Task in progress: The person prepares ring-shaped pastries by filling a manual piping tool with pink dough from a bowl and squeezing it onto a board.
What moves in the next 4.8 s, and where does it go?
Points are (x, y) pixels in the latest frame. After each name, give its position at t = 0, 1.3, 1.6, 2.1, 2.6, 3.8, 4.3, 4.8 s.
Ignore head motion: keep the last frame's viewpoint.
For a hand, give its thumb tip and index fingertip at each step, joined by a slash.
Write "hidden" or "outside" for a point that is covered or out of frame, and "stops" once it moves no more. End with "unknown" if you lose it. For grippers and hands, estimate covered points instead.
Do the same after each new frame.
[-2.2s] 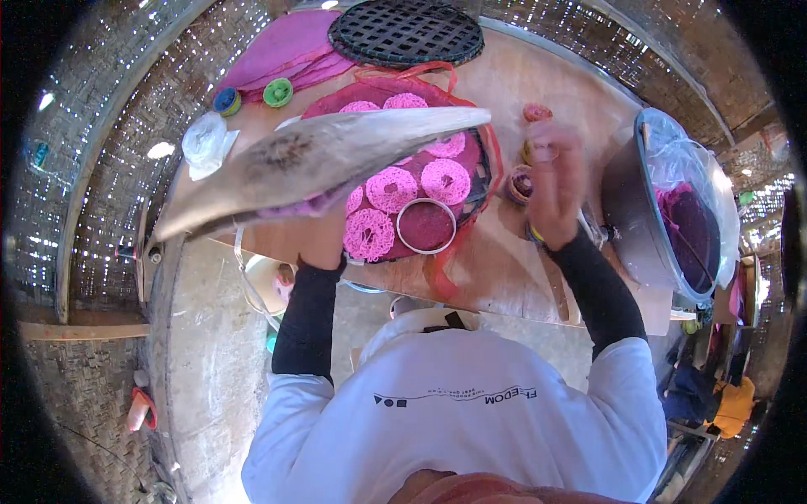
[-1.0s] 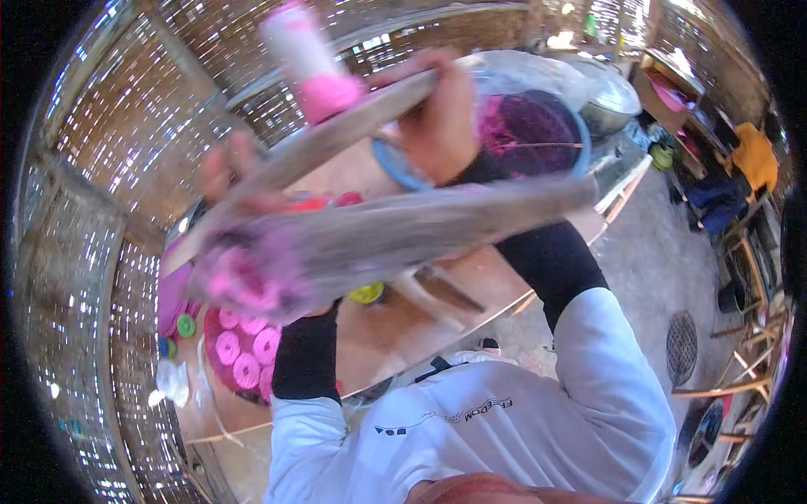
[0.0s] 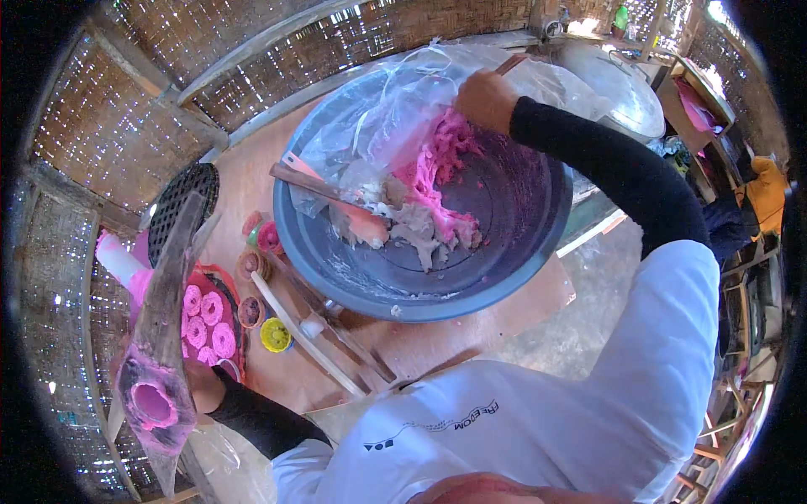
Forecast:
dark wooden press barrel with pink stains: hidden hidden hidden (195, 249) (191, 271) (105, 319) (141, 420) (165, 379)
wooden-handled plunger with pink-stained shaft: hidden hidden hidden (152, 227) (152, 247) (174, 277) (238, 395) (197, 346)
wooden spatula with pink dough: (485, 91) (493, 113) (518, 131) (267, 236) (258, 296) (523, 167) (510, 170) (510, 170)
right hand: (471, 111)/(477, 106) (484, 128)/(489, 125) (515, 139)/(518, 135) (339, 240)/(280, 213) (244, 295)/(215, 270) (510, 168)/(523, 165) (257, 362)/(232, 408) (198, 372)/(203, 344)

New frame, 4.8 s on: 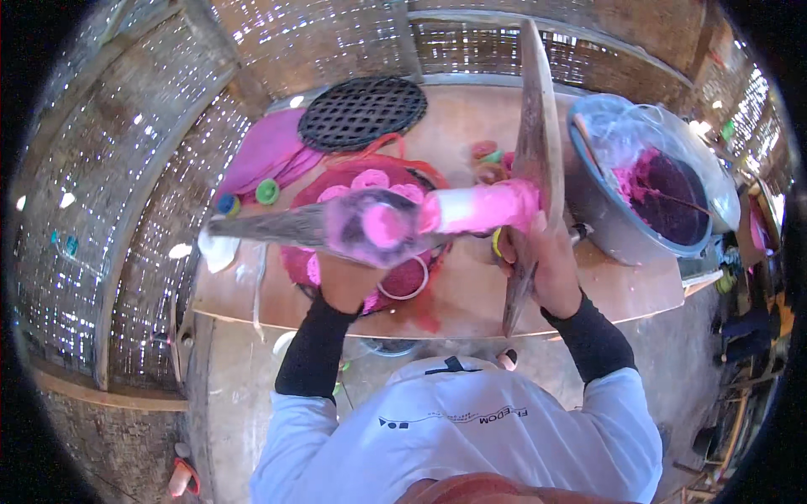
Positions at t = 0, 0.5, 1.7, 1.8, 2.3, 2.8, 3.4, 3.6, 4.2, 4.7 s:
dark wooden press barrel with pink stains: (366, 227) (376, 268) (379, 266) (381, 266) (397, 253) (390, 271) (345, 226) (307, 246) (302, 255) (312, 241)
wooden-handled plunger with pink-stained shaft: (536, 189) (386, 206) (376, 235) (378, 234) (396, 225) (382, 244) (355, 187) (314, 209) (306, 221) (324, 205)
left hand: (404, 230)/(379, 198) (410, 297)/(396, 261) (267, 235)/(283, 239) (271, 235)/(287, 240) (290, 227)/(305, 237) (281, 245)/(295, 253) (373, 217)/(341, 192) (335, 234)/(303, 218) (323, 246)/(297, 230) (332, 233)/(298, 213)
right hand: (538, 211)/(506, 198) (412, 289)/(417, 193) (438, 228)/(450, 258) (438, 228)/(450, 259) (446, 216)/(474, 238) (432, 240)/(467, 255) (433, 231)/(422, 237) (417, 298)/(393, 251) (431, 289)/(404, 239) (450, 334)/(430, 315)

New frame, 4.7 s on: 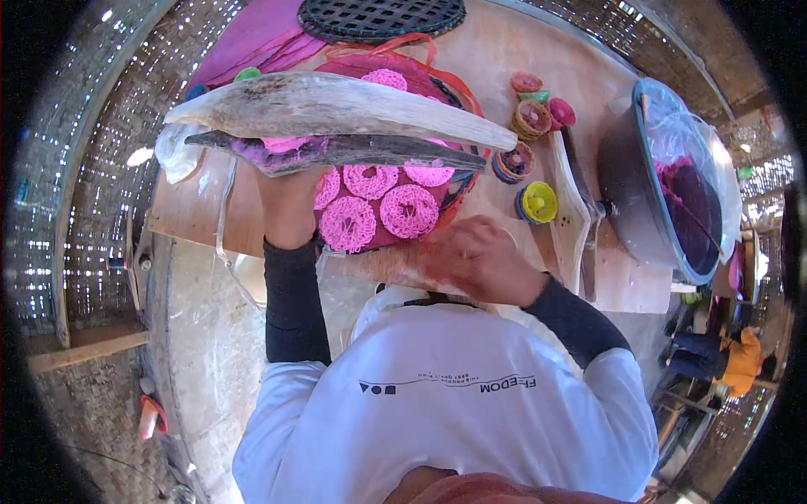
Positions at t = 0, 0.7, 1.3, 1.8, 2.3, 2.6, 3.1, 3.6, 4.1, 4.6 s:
dark wooden press barrel with pink stains: (303, 154) (291, 169) (284, 172) (271, 174) (261, 174) (257, 175) (248, 186) stops
wooden-handled plunger with pink-stained shaft: (328, 107) (321, 123) (313, 126) (299, 127) (285, 127) (284, 128) (274, 138) (271, 140) stops
red ribbon strap: (436, 258) (446, 238) (458, 231) (440, 238) (437, 234) (484, 214) (470, 209) (468, 207) (465, 201) (483, 223)
left hand: (333, 147)/(288, 113) (333, 168)/(294, 125) (323, 166)/(285, 123) (313, 165)/(274, 124) (309, 161)/(266, 119) (299, 162)/(256, 125) (292, 167)/(250, 132) stops
right hand: (453, 288)/(435, 263) (468, 248)/(465, 233) (486, 233)/(483, 218) (440, 261)/(445, 240) (435, 256)/(451, 242) (506, 230)/(504, 219) (452, 237)/(455, 226) (450, 225)/(456, 221) (448, 221)/(453, 215) (438, 244)/(443, 235)

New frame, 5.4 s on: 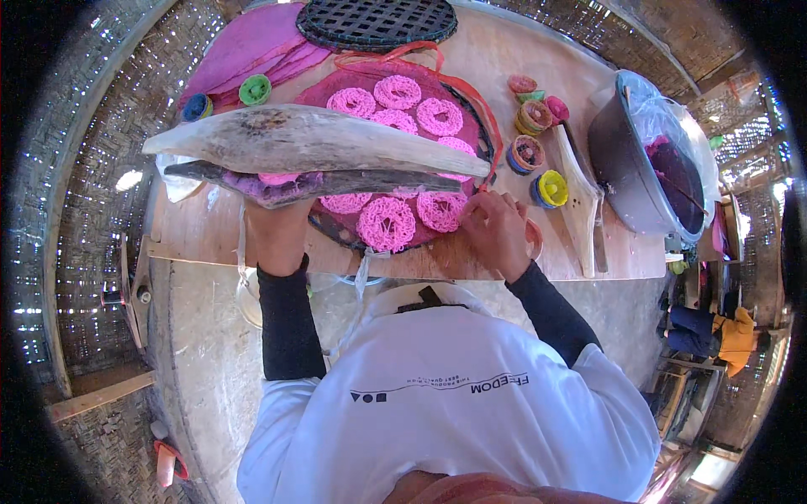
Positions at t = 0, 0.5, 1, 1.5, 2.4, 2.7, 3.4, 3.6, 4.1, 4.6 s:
dark wooden press barrel with pink stains: (290, 188) (258, 236) (311, 248) (558, 57) (569, 79) stops
wooden-handled plunger with pink-stained shaft: (306, 139) (263, 188) (316, 197) (539, 48) (551, 69) stops
brown-handled metal press barrel with white residue: (598, 198) (598, 198) (598, 198) (598, 198) (586, 190) (500, 144) (375, 208) (370, 211) (388, 186) (458, 186)
pale wooden-handled plunger: (579, 200) (579, 200) (579, 200) (579, 200) (605, 189) (541, 142) (397, 174) (387, 174) (420, 146) (478, 159)
left hand: (319, 171)/(272, 138) (276, 210)/(247, 191) (330, 224)/(319, 189) (263, 210)/(266, 216) (461, 118)/(430, 58) outside (220, 147)/(248, 149) (218, 155)/(243, 154) (199, 106)/(233, 112) (320, 92)/(338, 112)
right hand: (466, 219)/(470, 211) (487, 195)/(485, 148) (443, 286)/(405, 244) (543, 74)/(554, 65) (580, 244)/(607, 226) (570, 255)/(555, 201) (446, 174)/(458, 209) (440, 169)/(453, 206) (481, 149)/(472, 187) (509, 167)/(501, 199)

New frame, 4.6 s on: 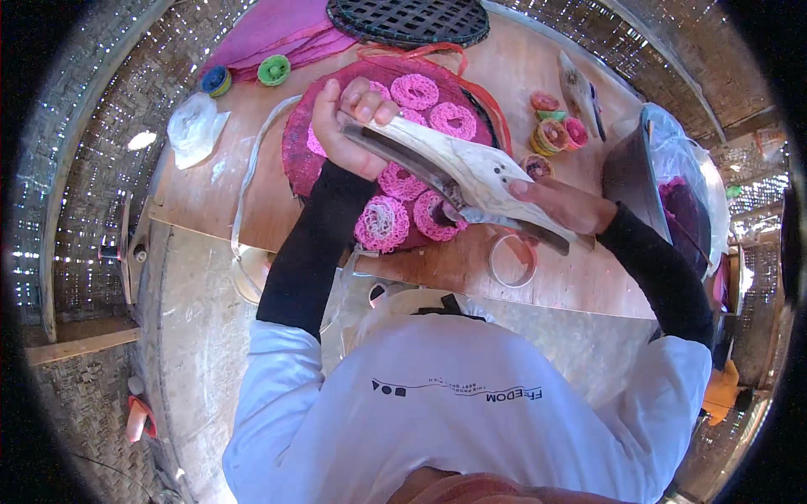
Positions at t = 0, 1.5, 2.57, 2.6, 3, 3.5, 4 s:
brown-handled metal press barrel with white residue: (454, 199) (336, 162) (308, 115) (310, 115) (295, 90) (355, 71) (351, 57)
pale wooden-handled plunger: (479, 174) (353, 131) (317, 90) (318, 89) (312, 64) (369, 53) (369, 37)
left hand: (331, 84)/(347, 106) (184, 131)/(207, 140) (181, 111)/(202, 115) (182, 112)/(203, 116) (147, 101)/(174, 95) (236, 45)/(254, 49) (221, 27)/(239, 33)
right hand: (511, 185)/(501, 216) (384, 127)/(400, 149) (349, 79)/(377, 98) (350, 79)/(379, 98) (350, 65)/(359, 69) (398, 48)/(422, 76) (401, 40)/(419, 61)

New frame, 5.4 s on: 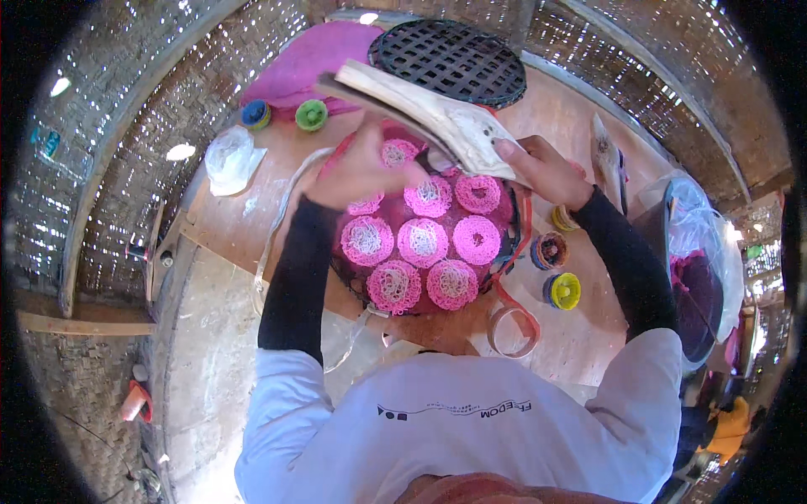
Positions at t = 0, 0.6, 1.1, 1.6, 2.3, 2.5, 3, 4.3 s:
brown-handled metal press barrel with white residue: (435, 149) (436, 246) (479, 301) (479, 294) (605, 387) (608, 392) (657, 373) (662, 368)
pale wooden-handled plunger: (460, 129) (528, 232) (683, 366) (573, 213) (631, 303) (630, 308) (673, 288) (679, 293)
wooden spatula with white dough: hidden (671, 223) (671, 223) (671, 223) (676, 229) (707, 270) (712, 280) (692, 282)
left hand: (381, 140)/(396, 104) (470, 211)/(462, 198) (484, 333)/(503, 312) (489, 263)/(479, 221) (629, 361)/(615, 357) (633, 367)/(618, 367) (673, 361)/(674, 342) (678, 347)/(669, 345)
right hand: (490, 147)/(495, 174) (557, 104)/(557, 89) (738, 391)/(738, 379) (670, 302)/(675, 288) (663, 235)/(665, 220) (704, 254)/(709, 247) (691, 286)/(693, 284) (677, 284)/(679, 284)

